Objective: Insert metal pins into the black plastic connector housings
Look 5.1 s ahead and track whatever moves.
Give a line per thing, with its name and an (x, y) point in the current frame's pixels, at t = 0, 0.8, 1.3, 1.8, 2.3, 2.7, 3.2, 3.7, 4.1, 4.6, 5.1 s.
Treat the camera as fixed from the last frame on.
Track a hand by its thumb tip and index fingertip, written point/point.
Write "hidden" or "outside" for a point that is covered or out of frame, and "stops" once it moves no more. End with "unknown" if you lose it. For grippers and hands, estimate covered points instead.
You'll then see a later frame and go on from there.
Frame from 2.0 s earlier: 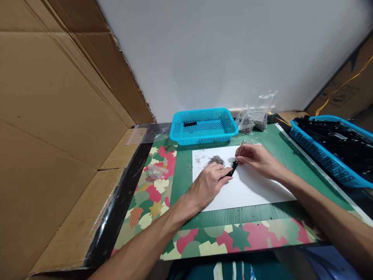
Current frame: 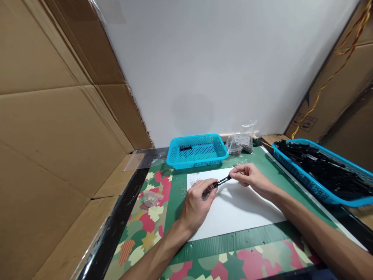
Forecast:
black plastic connector housing: (185, 148) (185, 148) (185, 148) (185, 148) (191, 150) (220, 186) (212, 179) (214, 179) (215, 178) (222, 186) (221, 182)
left hand: (217, 188)/(220, 180) (207, 181)/(213, 175) (212, 196)/(221, 195) (215, 202)/(225, 199) (202, 186)/(207, 177) (217, 184)/(219, 183) (217, 181)/(217, 177) (219, 182)/(219, 180) (219, 182)/(220, 181) (227, 189)/(228, 191) (225, 186)/(225, 190)
right hand: (231, 175)/(232, 179) (326, 143)/(332, 154) (227, 137)/(224, 139) (188, 152)/(188, 149) (196, 150)/(196, 149) (227, 183)/(227, 183) (244, 183)/(247, 183) (243, 185)/(246, 186) (238, 180)/(240, 182) (228, 183)/(230, 187) (225, 183)/(224, 185)

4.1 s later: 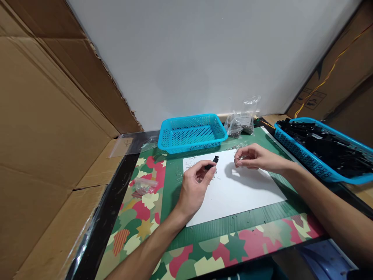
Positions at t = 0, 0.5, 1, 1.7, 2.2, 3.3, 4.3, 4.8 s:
black plastic connector housing: (212, 163) (221, 171) (219, 167) (221, 164) (218, 164) (221, 174) stops
thin metal rod tool: hidden hidden (226, 160) hidden hidden (236, 156) hidden hidden
left hand: (217, 168)/(217, 166) (226, 175)/(226, 176) (224, 171)/(223, 175) (221, 171)/(221, 175) (220, 170)/(219, 172) (225, 174)/(223, 170) (226, 176)/(228, 187) (226, 176)/(228, 189)
right hand: (237, 164)/(239, 165) (227, 168)/(229, 172) (223, 167)/(222, 170) (223, 171)/(220, 175) (222, 169)/(224, 178) (233, 165)/(236, 168) (232, 171)/(235, 176) (230, 172)/(232, 178)

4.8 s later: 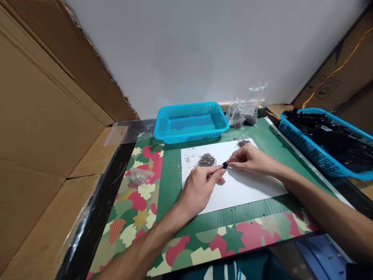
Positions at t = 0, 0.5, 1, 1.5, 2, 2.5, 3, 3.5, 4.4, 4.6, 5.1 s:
black plastic connector housing: (221, 167) (221, 169) (222, 169) (223, 170) (223, 170) (224, 170) (219, 162) (201, 146) (204, 148) (203, 148) (210, 151)
thin metal rod tool: hidden (245, 151) (235, 150) (234, 151) (233, 153) (233, 153) (238, 144) (216, 174) (219, 169) (218, 169) hidden
left hand: (225, 169)/(226, 182) (226, 172)/(225, 167) (226, 173)/(227, 169) (227, 175)/(227, 172) (228, 175)/(229, 177) (227, 175)/(229, 182) (222, 164)/(222, 159) (206, 152)/(209, 155) (212, 162)/(214, 160) (211, 161)/(212, 160) (222, 168)/(218, 164)
right hand: (228, 164)/(230, 170) (246, 132)/(234, 153) (227, 160)/(230, 163) (225, 161)/(228, 165) (224, 161)/(230, 166) (223, 163)/(231, 167) (231, 146)/(234, 153) (221, 170)/(218, 172) (221, 167)/(219, 169) (220, 168)/(218, 170) (221, 162)/(223, 166)

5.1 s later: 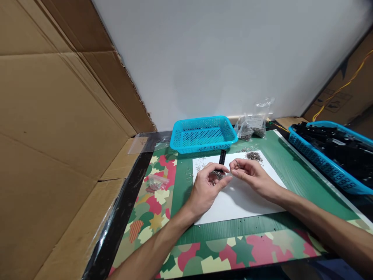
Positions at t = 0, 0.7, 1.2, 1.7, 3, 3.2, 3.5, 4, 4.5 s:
black plastic connector housing: (221, 160) (223, 162) (225, 164) (224, 163) (230, 167) (233, 169) (234, 171) (235, 178) (232, 182)
thin metal rod tool: hidden hidden (244, 181) (251, 187) (250, 189) (252, 186) (252, 182) (251, 158) (240, 165)
left hand: (232, 176)/(228, 172) (229, 174)/(228, 177) (230, 176)/(230, 178) (228, 173)/(225, 164) (231, 178)/(233, 166) (227, 172)/(236, 169) (231, 175)/(230, 164) (229, 182)/(231, 174) (229, 186)/(233, 182)
right hand: (231, 170)/(233, 175) (232, 174)/(231, 176) (235, 177)/(233, 179) (240, 174)/(237, 177) (236, 179)/(232, 182) (235, 176)/(231, 175) (237, 174)/(234, 175) (247, 154)/(237, 160) (232, 167)/(237, 180)

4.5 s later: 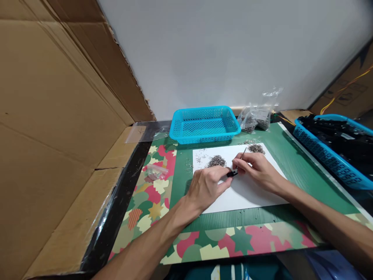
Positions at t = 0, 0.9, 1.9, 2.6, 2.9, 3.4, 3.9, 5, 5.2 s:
black plastic connector housing: hidden hidden hidden hidden hidden (209, 112) (227, 150) (220, 162) (218, 161)
left hand: (229, 178)/(233, 173) (228, 176)/(226, 181) (372, 163)/(366, 156) (280, 111)/(277, 111) (206, 130)/(207, 128) (211, 117)/(206, 119) (229, 146)/(226, 145) (239, 163)/(236, 170) (237, 164)/(235, 172)
right hand: (233, 159)/(237, 172) (228, 165)/(234, 172) (234, 148)/(232, 152) (249, 137)/(243, 141) (252, 144)/(241, 142) (254, 148)/(248, 149) (248, 157)/(246, 159) (238, 161)/(237, 164) (237, 162)/(235, 164)

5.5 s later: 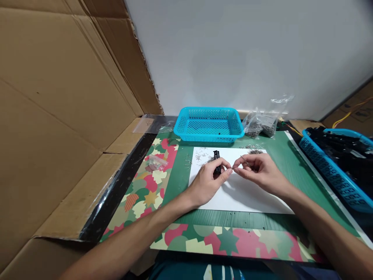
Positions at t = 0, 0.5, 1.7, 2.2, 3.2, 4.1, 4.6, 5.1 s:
black plastic connector housing: (217, 162) (225, 173) (230, 175) stops
thin metal rod tool: (243, 159) (243, 155) (236, 162) (236, 162) (237, 160) (236, 162) (239, 160) (241, 160)
left hand: (232, 169)/(231, 173) (229, 178)/(227, 168) (230, 178)/(228, 175) (230, 179)/(227, 176) (230, 177)/(226, 177) (230, 178)/(228, 174) (230, 175)/(232, 175) (231, 179)/(228, 165)
right hand: (234, 168)/(233, 170) (237, 166)/(236, 169) (238, 172)/(238, 176) (237, 172)/(238, 176) (237, 170)/(237, 175) (236, 172)/(240, 177) (232, 175)/(235, 177) (237, 173)/(240, 175)

